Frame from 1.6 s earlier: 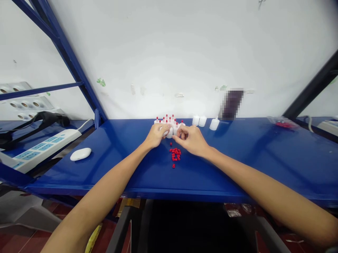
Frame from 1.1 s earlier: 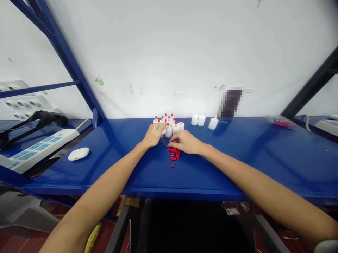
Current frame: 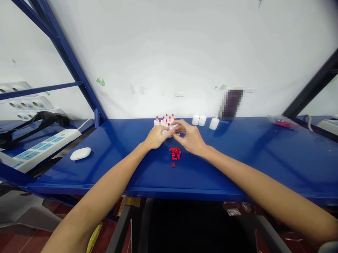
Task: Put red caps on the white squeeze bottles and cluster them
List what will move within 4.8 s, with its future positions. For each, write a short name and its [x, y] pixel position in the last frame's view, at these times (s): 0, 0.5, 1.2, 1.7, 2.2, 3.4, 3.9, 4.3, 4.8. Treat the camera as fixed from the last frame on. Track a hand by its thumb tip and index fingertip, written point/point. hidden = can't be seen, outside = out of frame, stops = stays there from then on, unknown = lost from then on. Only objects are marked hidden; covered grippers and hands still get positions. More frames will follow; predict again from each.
white squeeze bottle top with red cap: hidden hidden hidden hidden [171, 133] [176, 137] stops
left hand: [175, 130]/[168, 140] [170, 123]/[165, 138] [167, 122]/[165, 137] [171, 122]/[170, 135] [174, 130]/[167, 141] [166, 121]/[167, 124] [168, 125]/[168, 129] [169, 125]/[169, 130] [169, 123]/[172, 129]
right hand: [173, 135]/[170, 126] [170, 140]/[162, 133] [178, 140]/[172, 140] [171, 150]/[170, 151] [174, 137]/[171, 135] [179, 133]/[173, 129] [179, 137]/[175, 137] [175, 146]/[173, 150] [174, 146]/[173, 149]

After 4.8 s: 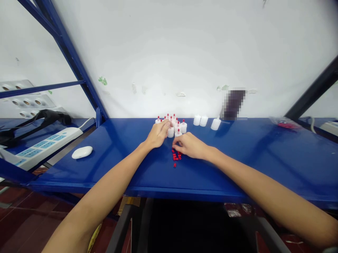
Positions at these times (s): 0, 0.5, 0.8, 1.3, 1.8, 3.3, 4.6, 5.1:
stack of white nozzle tops: [215, 124] [215, 124] [215, 124] [215, 124] [215, 124] [215, 124] hidden [190, 114]
left hand: [170, 123]/[173, 129] [169, 122]/[173, 127] [170, 122]/[174, 128] [170, 123]/[174, 129] [171, 126]/[177, 127] [164, 119]/[167, 119] [163, 120]/[169, 127] [170, 120]/[175, 124]
right hand: [175, 146]/[173, 149] [173, 146]/[171, 147] [174, 147]/[173, 150] [175, 147]/[174, 148] [175, 131]/[172, 130] [180, 131]/[172, 125] [210, 127]/[210, 120] [187, 118]/[192, 108]

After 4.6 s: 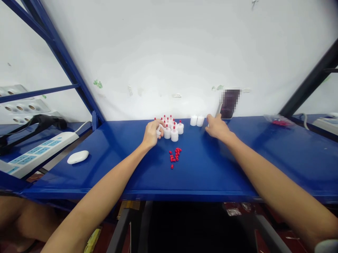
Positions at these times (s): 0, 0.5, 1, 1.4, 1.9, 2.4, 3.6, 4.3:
stack of white nozzle tops: hidden [186, 115] [170, 129] [171, 128] [166, 128] [163, 128] [168, 129] [163, 131]
left hand: [160, 121]/[166, 128] [167, 121]/[172, 125] [164, 121]/[170, 124] [166, 118]/[171, 121] [169, 118]/[172, 121] [164, 121]/[168, 126] [170, 127]/[174, 130] [165, 123]/[169, 130]
right hand: [207, 126]/[207, 120] [183, 119]/[188, 109] [167, 136]/[168, 123] [168, 134]/[171, 122] [171, 132]/[170, 119] [170, 153]/[170, 152] [174, 126]/[174, 126] [175, 131]/[167, 122]

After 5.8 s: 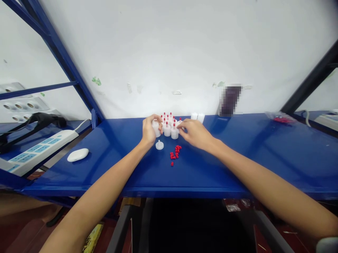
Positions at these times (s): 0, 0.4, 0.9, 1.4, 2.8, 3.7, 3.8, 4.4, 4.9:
stack of white nozzle tops: [156, 128] [162, 135] [158, 135] [157, 134] [165, 135] hidden hidden [151, 125] [163, 129]
left hand: [154, 116]/[161, 123] [164, 126]/[167, 135] [163, 126]/[164, 136] [157, 122]/[162, 131] [168, 127]/[170, 136] [173, 128]/[169, 139] [172, 127]/[168, 138] [147, 110]/[153, 122] [163, 119]/[167, 122]
right hand: [181, 130]/[177, 132] [186, 135]/[186, 136] [184, 134]/[179, 132] [182, 136]/[183, 131] [180, 141]/[177, 142] [173, 131]/[168, 131] [173, 132]/[167, 127] [171, 140]/[164, 139] [176, 128]/[166, 119]

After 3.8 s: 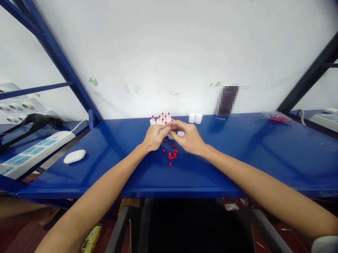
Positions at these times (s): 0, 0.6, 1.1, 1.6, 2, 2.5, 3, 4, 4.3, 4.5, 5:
stack of white nozzle tops: hidden [149, 126] [161, 130] [149, 125] [150, 125] [156, 125] hidden hidden hidden hidden hidden
white squeeze bottle top with red cap: hidden hidden [167, 127] [180, 132] [180, 132] [180, 132] [180, 131] hidden hidden hidden hidden
left hand: [170, 127]/[167, 138] [144, 110]/[151, 122] [161, 120]/[165, 122] [151, 114]/[153, 122] [146, 114]/[150, 120] [154, 111]/[159, 120] [162, 120]/[162, 131] [172, 133]/[164, 140] [166, 124]/[160, 135] [164, 121]/[167, 126] [167, 124]/[168, 123]
right hand: [171, 132]/[165, 128] [169, 140]/[162, 139] [174, 129]/[164, 120] [181, 132]/[177, 130] [168, 137]/[168, 138] [163, 141]/[162, 142] [170, 142]/[165, 145] [170, 135]/[167, 130] [169, 137]/[164, 134] [167, 139]/[157, 132] [183, 129]/[181, 129]

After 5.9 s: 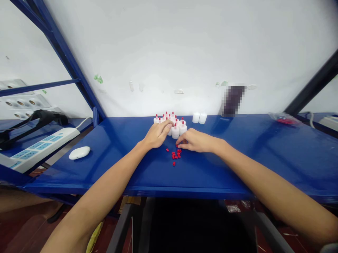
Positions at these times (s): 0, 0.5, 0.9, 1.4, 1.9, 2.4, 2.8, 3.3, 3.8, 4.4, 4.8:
white squeeze bottle top with red cap: hidden hidden hidden hidden hidden hidden hidden hidden [164, 131] [181, 137] [181, 137]
left hand: [171, 125]/[174, 128] [174, 132]/[179, 124] [172, 128]/[178, 120] [166, 117]/[172, 116] [165, 118]/[171, 121] [170, 121]/[174, 127] [171, 123]/[179, 126] [176, 138]/[184, 128] [166, 120]/[169, 113] [165, 120]/[169, 125] [173, 129]/[173, 134]
right hand: [180, 147]/[176, 148] [176, 136]/[172, 137] [176, 135]/[170, 127] [170, 141]/[163, 134] [183, 141]/[181, 140] [183, 152]/[179, 150] [176, 140]/[175, 140] [174, 139]/[169, 130] [171, 142]/[162, 136] [185, 135]/[182, 136] [184, 132]/[183, 131]

